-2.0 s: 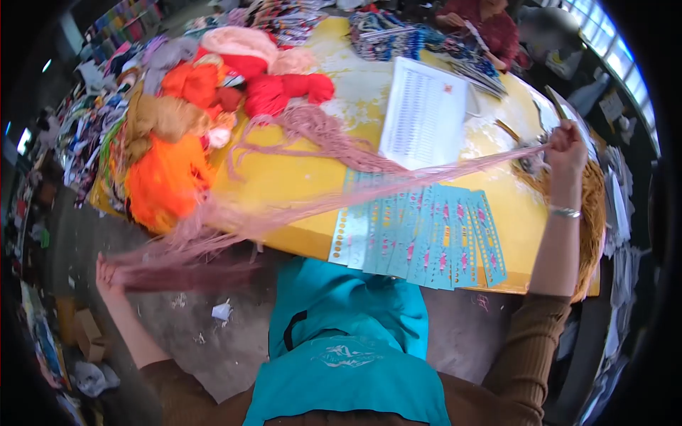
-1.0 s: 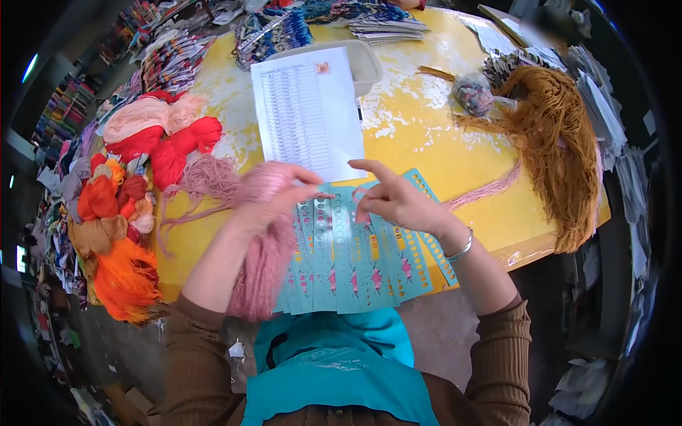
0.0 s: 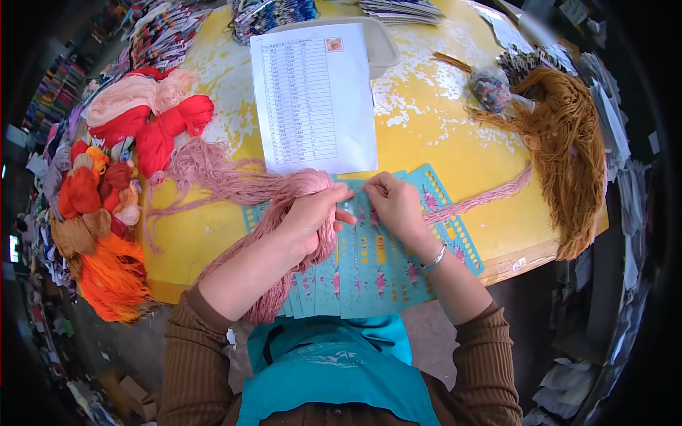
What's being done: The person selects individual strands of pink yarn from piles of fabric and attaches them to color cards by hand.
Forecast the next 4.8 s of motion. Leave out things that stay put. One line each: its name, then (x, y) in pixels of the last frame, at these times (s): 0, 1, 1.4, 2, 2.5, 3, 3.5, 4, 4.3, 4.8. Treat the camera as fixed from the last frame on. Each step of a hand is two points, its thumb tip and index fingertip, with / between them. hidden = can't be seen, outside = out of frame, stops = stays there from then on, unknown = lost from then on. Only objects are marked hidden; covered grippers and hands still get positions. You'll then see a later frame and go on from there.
large pink yarn skein: (288, 234) (293, 234) (290, 237) (294, 231) (245, 241) (267, 237) (180, 258) (132, 365) (160, 359) (201, 350)
thin bunch of pink yarn strands: (469, 203) (473, 206) (472, 208) (474, 206) (276, 183) (293, 185) (252, 186) (232, 202) stops
left hand: (345, 186)/(348, 191) (342, 192)/(346, 196) (343, 188)/(345, 193) (359, 193)/(363, 187) (210, 162)/(214, 174) (304, 180)/(309, 182) (116, 173)/(120, 168) (66, 359)/(62, 334) (135, 339)/(148, 313) (191, 343)/(214, 314)
right hand: (370, 189)/(372, 187) (365, 188)/(368, 184) (358, 193)/(367, 185) (362, 186)/(361, 183) (362, 178)/(364, 192) (366, 187)/(364, 188) (367, 188)/(363, 184) (354, 190)/(355, 163) (209, 324)/(204, 316) (231, 324)/(230, 329)

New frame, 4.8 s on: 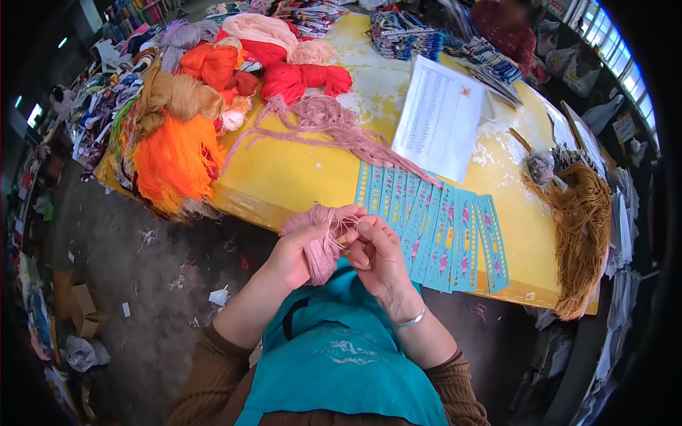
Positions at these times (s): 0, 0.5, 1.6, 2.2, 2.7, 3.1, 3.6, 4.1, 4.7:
large pink yarn skein: (317, 241) (320, 234) (321, 223) (322, 224) (330, 232) stops
left hand: (325, 222)/(353, 210) (344, 232)/(357, 220) (350, 226)/(353, 208) (348, 222)/(355, 210) (340, 213)/(365, 210) (338, 213)/(369, 215) (341, 218)/(367, 217) stops
right hand: (365, 224)/(362, 228) (370, 227)/(368, 230) (364, 227)/(362, 230) (362, 230)/(358, 231) (383, 221)/(374, 223) (348, 236)/(350, 232) (349, 233)/(351, 237) (358, 235)/(361, 233) (349, 234)/(349, 228)

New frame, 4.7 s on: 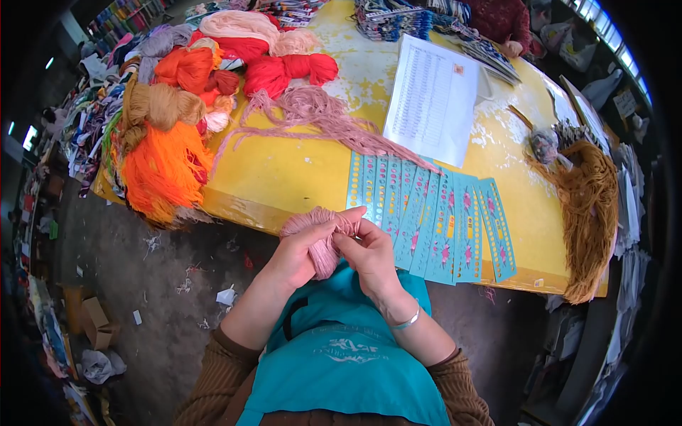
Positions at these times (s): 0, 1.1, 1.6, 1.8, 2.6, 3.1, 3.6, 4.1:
large pink yarn skein: (317, 239) (206, 239) (158, 238) (190, 218) (410, 174) (402, 179) stops
thin bunch of pink yarn strands: hidden (352, 188) (584, 208) (577, 204) (535, 186) (527, 193) stops
left hand: (329, 220)/(353, 215) (127, 218)/(124, 233) (112, 195)/(118, 184) (212, 121)/(243, 89) (458, 170)/(454, 174) (457, 165)/(454, 174) (456, 182)/(453, 175) (457, 177)/(459, 179)
right hand: (338, 234)/(337, 228) (473, 116)/(475, 132) (651, 180)/(650, 174) (580, 171)/(580, 159) (462, 182)/(461, 171) (464, 175)/(463, 177) stops

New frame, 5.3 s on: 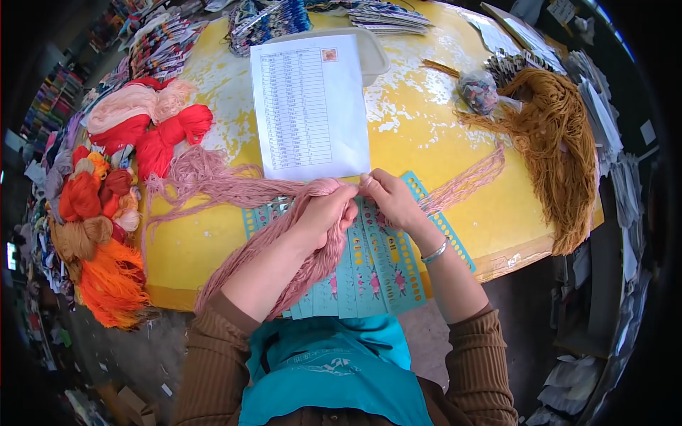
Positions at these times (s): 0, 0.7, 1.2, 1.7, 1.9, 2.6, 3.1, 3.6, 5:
large pink yarn skein: (290, 234) (256, 240) (287, 235) (197, 242) (183, 263) (143, 352) (180, 338) (191, 325) (189, 327)
thin bunch of pink yarn strands: (460, 186) (298, 179) (307, 194) (262, 182) (256, 189) (166, 268) stops
turquoise punched color card: (392, 252) (397, 255) (393, 255) (393, 256) (391, 252) (343, 298) stops
left hand: (358, 189)/(363, 202) (223, 175)/(219, 189) (344, 198)/(344, 201) (165, 154)/(174, 154) (117, 174)/(125, 169) (132, 345)/(149, 308) (175, 330)/(202, 296) (211, 314)/(206, 286) (201, 316)/(215, 294)
right hand: (360, 185)/(367, 187) (368, 171)/(367, 197) (369, 182)/(368, 196) (363, 187)/(365, 192) (362, 186)/(364, 191) (175, 337)/(168, 324) (219, 315)/(219, 315) (230, 305)/(231, 307) (230, 314)/(231, 314)

